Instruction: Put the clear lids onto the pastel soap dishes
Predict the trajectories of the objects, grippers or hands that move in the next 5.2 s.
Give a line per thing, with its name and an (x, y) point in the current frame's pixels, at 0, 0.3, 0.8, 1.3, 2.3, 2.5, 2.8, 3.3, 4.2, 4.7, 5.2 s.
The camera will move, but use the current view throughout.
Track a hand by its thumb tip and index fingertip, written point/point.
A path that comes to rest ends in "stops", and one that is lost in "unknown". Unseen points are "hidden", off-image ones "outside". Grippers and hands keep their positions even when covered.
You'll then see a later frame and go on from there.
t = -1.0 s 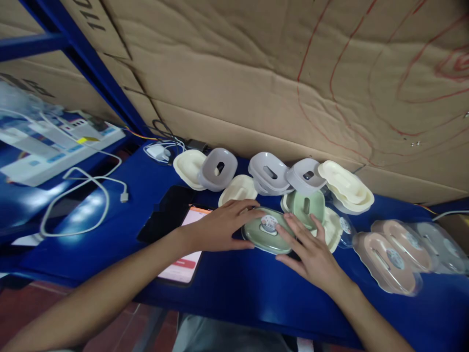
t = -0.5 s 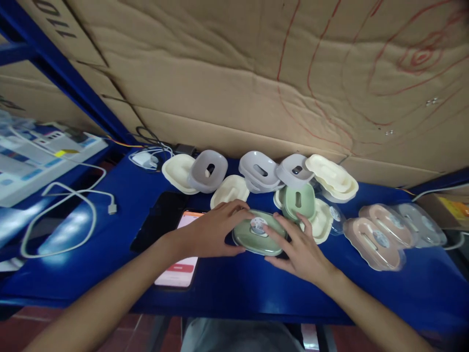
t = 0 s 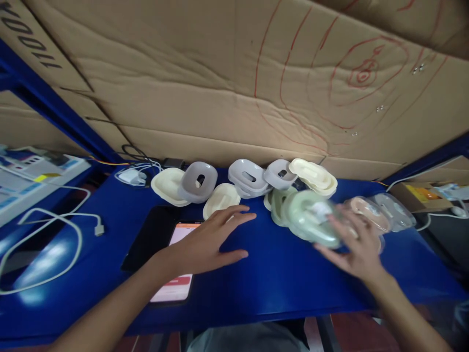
green soap dish with clear lid: (314, 218) (360, 186) (346, 185) stops
green slotted soap dish tray: (281, 204) (281, 204) (281, 204) (285, 206) (255, 224) (253, 226) (253, 228) (253, 229) (253, 229) (260, 235) (259, 234)
cream soap dish base: (221, 200) (221, 200) (224, 197) (228, 206) (255, 241) (254, 244) (254, 246) (254, 247) (255, 246) (261, 252) hidden
clear lid with sticker: (321, 214) (321, 214) (321, 214) (321, 214) (321, 214) (321, 214) (321, 214) (321, 214) (306, 216) (295, 228) (262, 232)
left hand: (243, 253)/(254, 217) (241, 241)/(254, 223) (234, 224)/(238, 218) (222, 231)/(235, 227) (240, 243)/(247, 234) (239, 244)/(243, 238) (239, 245)/(242, 242) (240, 248)/(243, 245) (240, 248)/(242, 246) (243, 252)/(251, 246) (244, 251)/(257, 223)
right hand: (317, 239)/(327, 215) (362, 198)/(366, 180) (354, 186)/(351, 181) (294, 226)/(292, 215) (279, 243)/(269, 239) (273, 246)/(267, 238) (272, 248)/(265, 240) (271, 250)/(262, 241) (299, 222)/(299, 207) (288, 238)/(286, 219) (270, 254)/(258, 240)

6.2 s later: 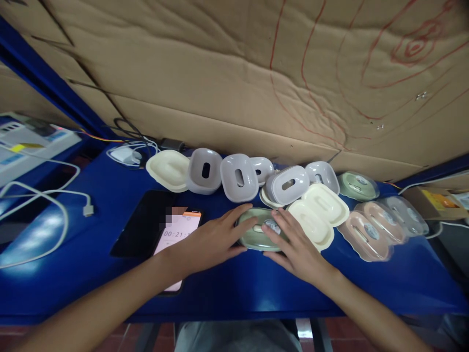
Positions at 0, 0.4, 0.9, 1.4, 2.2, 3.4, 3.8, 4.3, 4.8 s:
green slotted soap dish tray: (261, 231) (274, 236) (384, 200) (389, 204) stops
clear lid with sticker: (264, 228) (276, 233) (385, 197) (391, 202) stops
lavender slotted soap dish tray: (239, 178) (239, 178) (239, 178) (239, 179) (240, 217) (255, 223) (253, 225) (255, 226) (255, 238)
cream soap dish base: (309, 221) (309, 221) (309, 221) (307, 223) (257, 247) (254, 243) (252, 243) hidden hidden
left hand: (242, 244)/(259, 219) (248, 246)/(265, 229) (248, 243)/(263, 232) (228, 205)/(237, 200) (253, 244)/(253, 237) (243, 245)/(250, 236) (244, 249)/(246, 239) (245, 250)/(244, 242) (243, 260)/(242, 254)
right hand: (267, 250)/(259, 229) (279, 258)/(279, 236) (375, 206)/(398, 192) (305, 239)/(306, 233) (262, 258)/(258, 241) (270, 244)/(259, 229) (274, 235)/(264, 222) (292, 173)/(290, 172) (282, 181)/(281, 167)

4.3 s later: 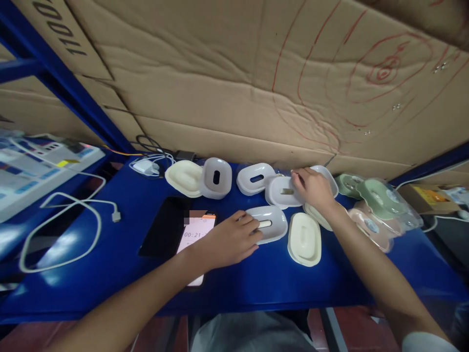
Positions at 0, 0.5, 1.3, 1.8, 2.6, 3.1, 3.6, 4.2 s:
lavender slotted soap dish tray: (265, 224) (266, 233) (263, 229) (265, 231) (266, 233) (404, 203) (419, 209) (418, 208)
clear lid with sticker: (295, 180) (295, 181) (287, 208) (267, 229) (268, 230) (406, 200) (421, 207) (421, 207)
left hand: (257, 246)/(256, 239) (256, 255)/(255, 250) (264, 247)/(258, 232) (262, 253)/(265, 226) (253, 253)/(271, 222) (259, 240)/(274, 220) (260, 236)/(267, 229) (252, 223)/(262, 210)
right hand: (295, 175)/(292, 175) (285, 184)/(283, 171) (288, 233)/(293, 199) (269, 255)/(263, 224) (272, 253)/(265, 227) (361, 227)/(401, 205) (401, 211)/(429, 206) (414, 229)/(455, 220)

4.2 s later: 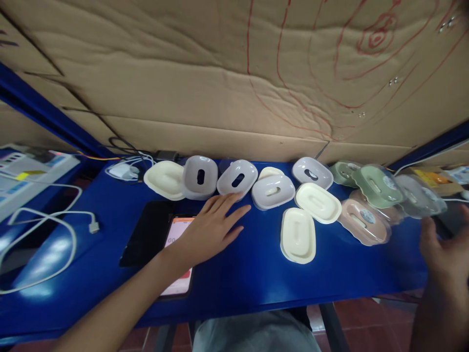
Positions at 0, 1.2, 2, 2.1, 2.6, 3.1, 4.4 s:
lavender slotted soap dish tray: (273, 191) (272, 202) (264, 230) (263, 230) (262, 231) stops
cream soap dish base: (298, 235) (263, 234) (265, 246) (264, 247) (262, 251) (259, 247) hidden
clear lid with sticker: hidden hidden hidden hidden (314, 174) (309, 175) (259, 228)
lavender slotted soap dish tray: (312, 173) (312, 173) (312, 173) (312, 173) (284, 174) stops
left hand: (240, 224)/(250, 209) (247, 254)/(263, 230) (247, 252)/(258, 237) (247, 252)/(258, 238) (247, 252)/(255, 241) (244, 248)/(252, 235) (244, 247)/(256, 210)
right hand: (414, 217)/(459, 205) (284, 222)/(272, 217) (282, 225)/(274, 209) (297, 202)/(295, 185) (315, 180)/(313, 168) (305, 183)/(318, 167) (269, 256)/(261, 225)

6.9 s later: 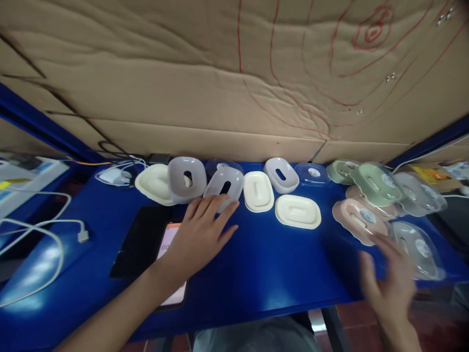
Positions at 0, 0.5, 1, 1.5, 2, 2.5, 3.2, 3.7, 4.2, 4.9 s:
lavender slotted soap dish tray: (224, 187) (226, 190) (259, 222) (255, 234) (250, 230) (244, 227) (251, 233) (255, 242) (251, 242) (251, 243)
cream soap dish base: (298, 211) (262, 239) (257, 249) (256, 247) (255, 246) (248, 245) (255, 252) hidden hidden hidden
clear lid with sticker: (311, 174) (311, 174) (311, 174) (311, 174) (311, 174) (306, 190) (291, 215) (256, 238) (252, 239) (252, 240)
left hand: (234, 222)/(240, 207) (224, 211)/(230, 204) (243, 242)/(252, 240) (246, 259)/(252, 248) (234, 251)/(237, 245) (234, 246)/(234, 239) (234, 254)/(247, 214) (237, 267)/(256, 221) (237, 263)/(257, 225) (236, 266)/(257, 224)
right hand: (358, 253)/(374, 234) (265, 258)/(253, 251) (273, 241)/(267, 223) (266, 254)/(259, 239) (287, 207)/(285, 188) (293, 199)/(301, 180) (285, 228)/(287, 201) (258, 272)/(253, 238) (251, 271)/(245, 241) (251, 273)/(244, 243)

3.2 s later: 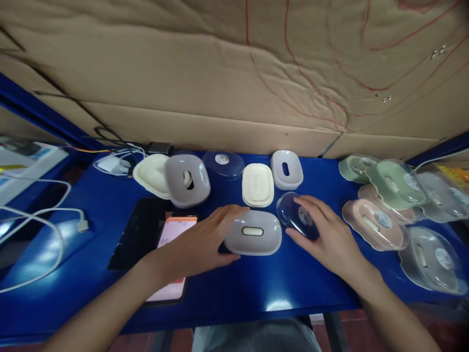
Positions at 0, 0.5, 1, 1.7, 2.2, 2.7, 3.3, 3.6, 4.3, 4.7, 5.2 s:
lavender slotted soap dish tray: (253, 232) (257, 243) (253, 243) (253, 244) (252, 244) (304, 206) (320, 187) stops
clear lid with sticker: (298, 215) (258, 239) (254, 240) (254, 240) (253, 241) (306, 203) (322, 183) stops
lavender slotted soap dish tray: (287, 169) (287, 169) (287, 169) (287, 169) (287, 169) (287, 169) (287, 169) (286, 177) (256, 207) (253, 211) (254, 223)
cream soap dish base: (258, 185) (258, 185) (258, 185) (258, 185) (258, 185) (258, 185) (258, 185) (254, 191) (256, 225) (254, 229) (257, 241)
left hand: (234, 252)/(249, 211) (237, 266)/(259, 220) (237, 262)/(260, 224) (236, 264)/(260, 224) (234, 265)/(261, 224) (242, 244)/(254, 215) (247, 251)/(257, 214) (248, 251)/(257, 214) (235, 226)/(245, 207) (232, 230)/(242, 217) (235, 241)/(240, 229)
right hand: (290, 228)/(294, 200) (260, 274)/(255, 238) (252, 271)/(246, 240) (251, 273)/(245, 242) (253, 271)/(245, 243) (320, 222)/(304, 207) (283, 209)/(276, 186) (277, 212)/(276, 188) (277, 227)/(262, 218) (273, 233)/(254, 226) (237, 181)/(229, 169)

